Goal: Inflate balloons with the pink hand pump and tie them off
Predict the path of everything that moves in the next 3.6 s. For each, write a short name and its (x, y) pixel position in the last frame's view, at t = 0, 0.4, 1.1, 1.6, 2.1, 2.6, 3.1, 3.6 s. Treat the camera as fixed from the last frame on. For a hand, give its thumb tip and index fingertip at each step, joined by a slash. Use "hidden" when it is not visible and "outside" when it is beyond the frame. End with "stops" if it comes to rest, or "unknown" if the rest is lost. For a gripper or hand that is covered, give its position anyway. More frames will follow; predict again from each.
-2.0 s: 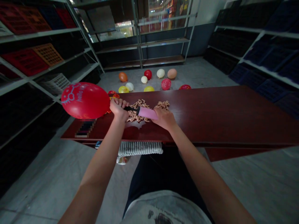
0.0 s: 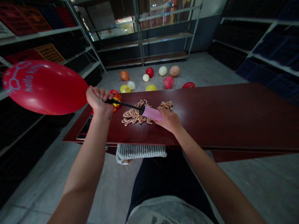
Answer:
red Hello Kitty balloon: (46, 88) (72, 73) (95, 87) (63, 103) (53, 67) (100, 75) (60, 112) (34, 90)
pink hand pump: (149, 113) (155, 107) (153, 110) (149, 114) (158, 107) (162, 106) (153, 113) (156, 110)
left hand: (94, 84)/(97, 97) (108, 74)/(112, 87) (129, 91)/(130, 99) (104, 96)/(105, 106) (109, 69)/(120, 89) (135, 80)/(142, 96) (103, 97)/(111, 110) (77, 84)/(89, 100)
right hand: (156, 119)/(157, 111) (159, 115)/(161, 108) (157, 116)/(160, 109) (156, 120)/(157, 113) (162, 114)/(165, 106) (162, 111)/(167, 104) (160, 114)/(163, 109) (161, 113)/(164, 107)

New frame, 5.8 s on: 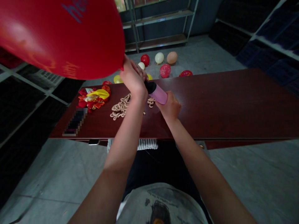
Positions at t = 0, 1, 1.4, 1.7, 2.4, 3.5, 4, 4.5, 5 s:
red Hello Kitty balloon: (63, 32) outside outside outside (50, 115) (55, 21) (46, 68) (13, 112) outside
pink hand pump: (157, 93) (139, 109) (147, 100) (154, 94) (141, 107) (152, 95) (146, 100) (139, 108) (146, 99)
left hand: (124, 55)/(130, 70) (28, 88)/(44, 107) (24, 10)/(60, 52) unknown
right hand: (157, 99)/(164, 95) (150, 109)/(152, 100) (150, 106)/(156, 98) (153, 102)/(161, 96) (151, 107)/(151, 100) (151, 103)/(159, 96) (151, 105)/(155, 97) (147, 110)/(151, 102) (151, 106)/(156, 97)

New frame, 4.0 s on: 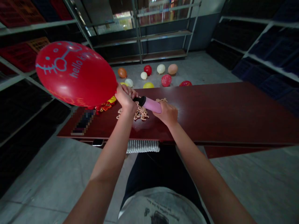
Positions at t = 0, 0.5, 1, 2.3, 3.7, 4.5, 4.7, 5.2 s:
red Hello Kitty balloon: (76, 74) (43, 108) (48, 64) outside (86, 64) outside outside (96, 51)
pink hand pump: (150, 105) (144, 111) (152, 103) (146, 108) (153, 101) (146, 107) (153, 102) (156, 100)
left hand: (120, 81)/(125, 93) (93, 97)/(98, 107) (82, 55)/(94, 76) (88, 82)/(92, 95) (132, 75)/(134, 83) (85, 64)/(89, 79) (100, 48)/(106, 66) (138, 70)/(139, 80)

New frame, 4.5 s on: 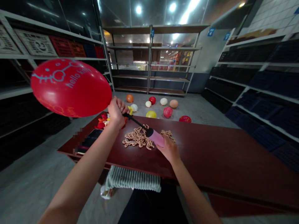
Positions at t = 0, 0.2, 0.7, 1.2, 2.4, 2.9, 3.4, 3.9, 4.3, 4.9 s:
red Hello Kitty balloon: (71, 88) (91, 63) (129, 90) (98, 121) (130, 83) (96, 101) (48, 96) (122, 76) (122, 84) (63, 108)
pink hand pump: (155, 136) (161, 133) (163, 131) (152, 138) (163, 132) (155, 137) (153, 139) (165, 133) (161, 132) (152, 140)
left hand: (118, 96)/(118, 107) (133, 89)/(134, 101) (153, 106)/(154, 113) (128, 120)/(125, 124) (152, 105)/(153, 114) (130, 111)/(130, 119) (106, 101)/(107, 111) (151, 91)/(151, 102) (148, 107)/(148, 113) (113, 111)/(111, 119)
right hand: (158, 142)/(161, 136) (161, 140)/(165, 134) (161, 138)/(167, 132) (159, 142)/(160, 136) (162, 138)/(167, 132) (158, 142)/(161, 135) (157, 144)/(160, 136) (160, 139)/(168, 134) (159, 139)/(165, 133) (156, 145)/(158, 137)

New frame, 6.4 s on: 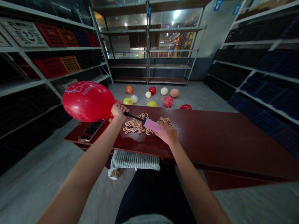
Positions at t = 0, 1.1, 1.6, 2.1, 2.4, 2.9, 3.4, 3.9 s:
red Hello Kitty balloon: (88, 101) (129, 59) (82, 87) (76, 61) (112, 64) (103, 72) (47, 71) (114, 50)
pink hand pump: (151, 124) (161, 118) (152, 123) (157, 120) (163, 118) (157, 119) (152, 123) (162, 118)
left hand: (121, 104)/(118, 109) (150, 92)/(151, 98) (120, 98)/(118, 103) (120, 81)/(119, 88) (147, 80)/(148, 90) (140, 92)/(139, 98) (111, 86)/(109, 94) (142, 74)/(143, 84)
right hand: (156, 130)/(158, 124) (160, 124)/(166, 120) (156, 129)/(159, 123) (158, 127)/(162, 121) (160, 124)/(166, 120) (157, 126)/(163, 120) (155, 129)/(160, 123) (159, 125)/(165, 121)

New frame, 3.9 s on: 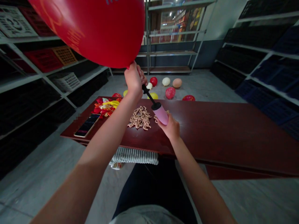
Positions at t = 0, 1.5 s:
red Hello Kitty balloon: (93, 28) (73, 40)
left hand: (135, 61)/(136, 74) (129, 55)/(129, 66)

